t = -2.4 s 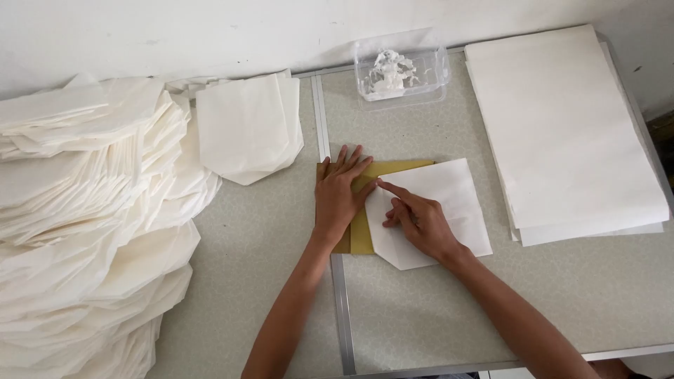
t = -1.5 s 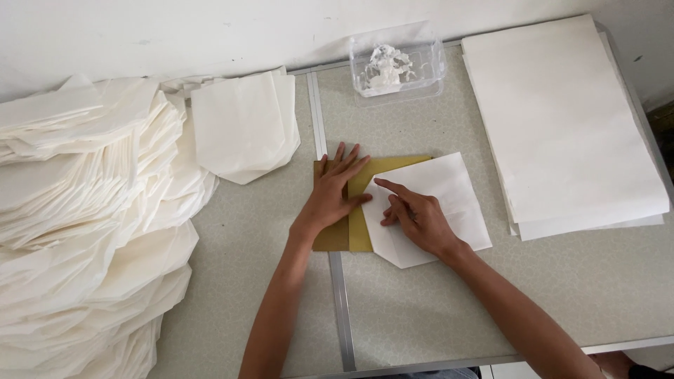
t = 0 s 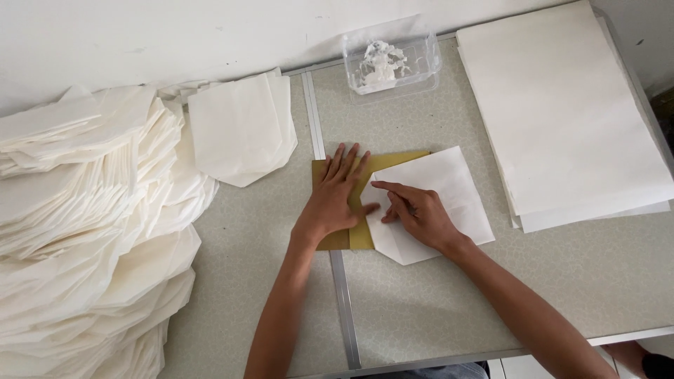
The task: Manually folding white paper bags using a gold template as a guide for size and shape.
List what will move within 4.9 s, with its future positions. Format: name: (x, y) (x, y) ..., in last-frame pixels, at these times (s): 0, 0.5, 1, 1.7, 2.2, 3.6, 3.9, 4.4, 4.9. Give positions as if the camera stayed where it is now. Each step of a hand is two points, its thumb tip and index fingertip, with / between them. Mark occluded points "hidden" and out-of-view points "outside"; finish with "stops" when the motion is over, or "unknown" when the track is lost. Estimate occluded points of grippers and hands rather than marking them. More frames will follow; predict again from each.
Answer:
left hand: (381, 208)/(371, 154) (372, 184)/(370, 156) (385, 210)/(375, 158) (385, 231)/(363, 161) (388, 236)/(363, 161) (389, 259)/(366, 166) (380, 217)/(363, 161) (388, 245)/(359, 160) (388, 258)/(360, 164)
right hand: (393, 196)/(375, 184) (392, 197)/(377, 184) (384, 203)/(385, 162) (361, 186)/(378, 135) (365, 175)/(387, 129) (371, 167)/(377, 136) (370, 172)/(375, 131) (363, 183)/(378, 129) (368, 161)/(377, 125)

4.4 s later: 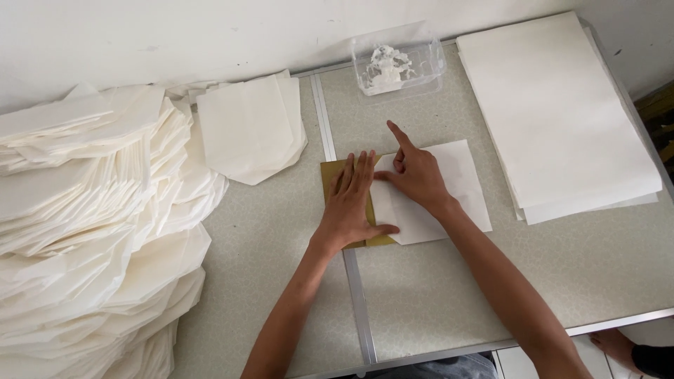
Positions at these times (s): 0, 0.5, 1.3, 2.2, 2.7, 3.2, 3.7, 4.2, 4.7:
left hand: (403, 237)/(374, 154) (404, 249)/(375, 158) (405, 228)/(364, 155) (406, 240)/(370, 156) (406, 239)/(371, 158) (406, 242)/(373, 158) (401, 233)/(367, 155) (391, 211)/(363, 152) (392, 217)/(361, 148)
right hand: (376, 177)/(390, 126) (380, 157)/(389, 121) (371, 169)/(388, 124) (378, 175)/(378, 134) (378, 197)/(373, 140) (382, 167)/(378, 138) (379, 175)/(378, 135) (384, 158)/(384, 136) (374, 172)/(381, 134)

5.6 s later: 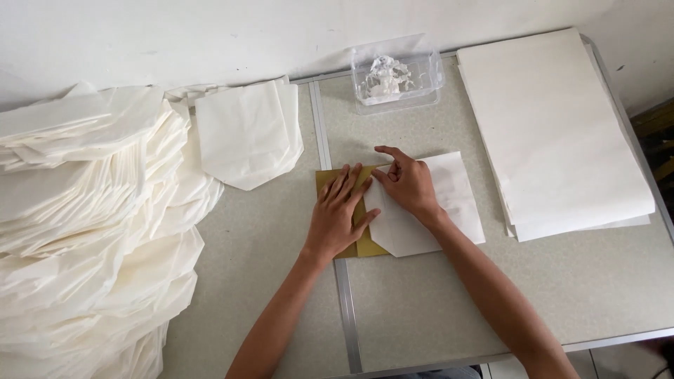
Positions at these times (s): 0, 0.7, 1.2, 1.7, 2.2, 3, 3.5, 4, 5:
white paper bag: (424, 205) (424, 205) (423, 204) (424, 205) (422, 205) (412, 230) (394, 241) (377, 241) (382, 240)
left hand: (381, 212)/(374, 178) (366, 200)/(356, 199) (360, 196)/(362, 197) (372, 213)/(367, 186) (353, 207)/(365, 186) (364, 206)/(365, 183) (366, 201)/(366, 189) (376, 211)/(369, 187) (362, 211)/(370, 187)
right hand: (378, 174)/(377, 151) (379, 172)/(377, 154) (380, 171)/(377, 156) (376, 180)/(374, 160) (367, 217)/(376, 158) (378, 195)/(384, 160) (366, 193)/(369, 154) (384, 185)/(386, 159) (382, 185)/(397, 155)

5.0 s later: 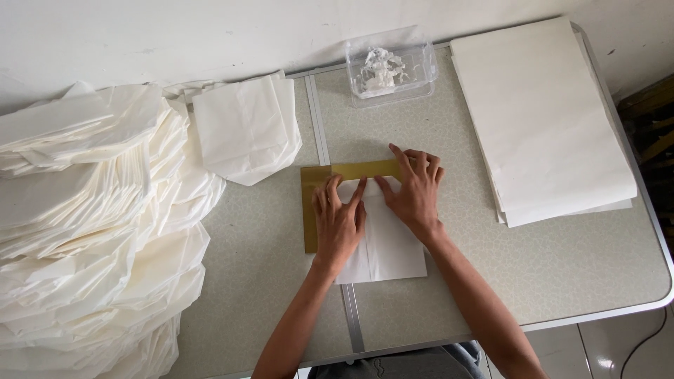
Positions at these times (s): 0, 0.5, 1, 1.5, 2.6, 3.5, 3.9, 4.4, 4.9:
left hand: (359, 204)/(365, 180) (351, 195)/(356, 184) (387, 215)/(376, 181) (393, 219)/(356, 174) (394, 229)/(352, 169) (394, 228)/(353, 168) (394, 229)/(366, 171) (374, 201)/(346, 164) (357, 194)/(352, 185)
right hand: (377, 178)/(391, 148) (387, 176)/(393, 144) (385, 176)/(392, 147) (366, 195)/(385, 148) (366, 193)/(390, 128) (383, 184)/(395, 131) (393, 192)/(394, 140) (401, 191)/(398, 137) (387, 178)/(396, 139)

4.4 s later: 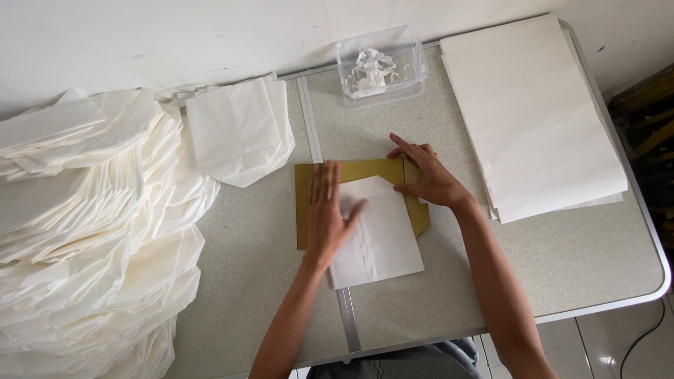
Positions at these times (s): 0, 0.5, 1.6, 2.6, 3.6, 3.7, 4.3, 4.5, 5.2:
left hand: (368, 199)/(341, 163) (352, 193)/(346, 184) (345, 185)/(332, 193) (357, 190)/(337, 165) (342, 185)/(338, 166) (349, 187)/(338, 165) (347, 186)/(339, 166) (355, 187)/(338, 164) (348, 177)/(338, 164)
right hand: (395, 190)/(392, 136) (382, 176)/(390, 138) (369, 183)/(372, 153) (371, 182)/(370, 156) (386, 172)/(376, 152) (387, 171)/(376, 153) (375, 182)/(371, 159) (374, 181)/(373, 161) (375, 170)/(372, 150)

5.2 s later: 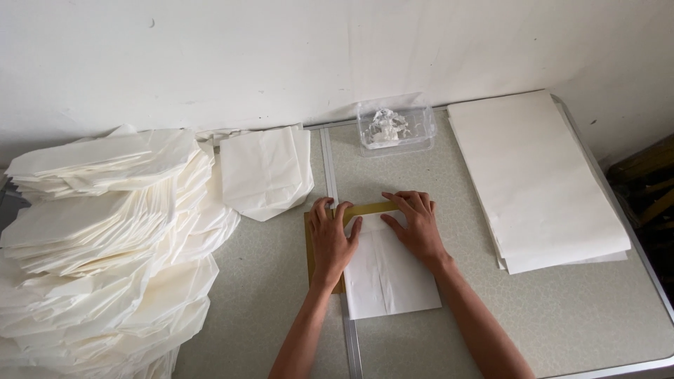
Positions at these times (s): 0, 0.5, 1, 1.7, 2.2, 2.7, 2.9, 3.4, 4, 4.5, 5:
white paper bag: (390, 264) (389, 267) (391, 269) (387, 272) (385, 282) (387, 287) (388, 293) (390, 296) (389, 294) (390, 292) (392, 280)
left hand: (360, 218)/(351, 206) (358, 219)/(350, 206) (367, 223)/(360, 221) (364, 224)/(366, 221) (369, 227)/(366, 224) (373, 229)/(369, 229) (377, 231)/(373, 229) (380, 233)/(374, 232) (382, 236)/(377, 234) (383, 234)/(375, 233) (377, 229)/(373, 228)
right hand: (385, 214)/(383, 195) (385, 218)/(381, 204) (388, 218)/(383, 196) (394, 222)/(391, 200) (390, 226)/(384, 206) (390, 227)/(380, 206) (387, 232)/(376, 211) (387, 233)/(381, 205) (386, 235)/(381, 206) (389, 233)/(387, 202) (397, 225)/(401, 189)

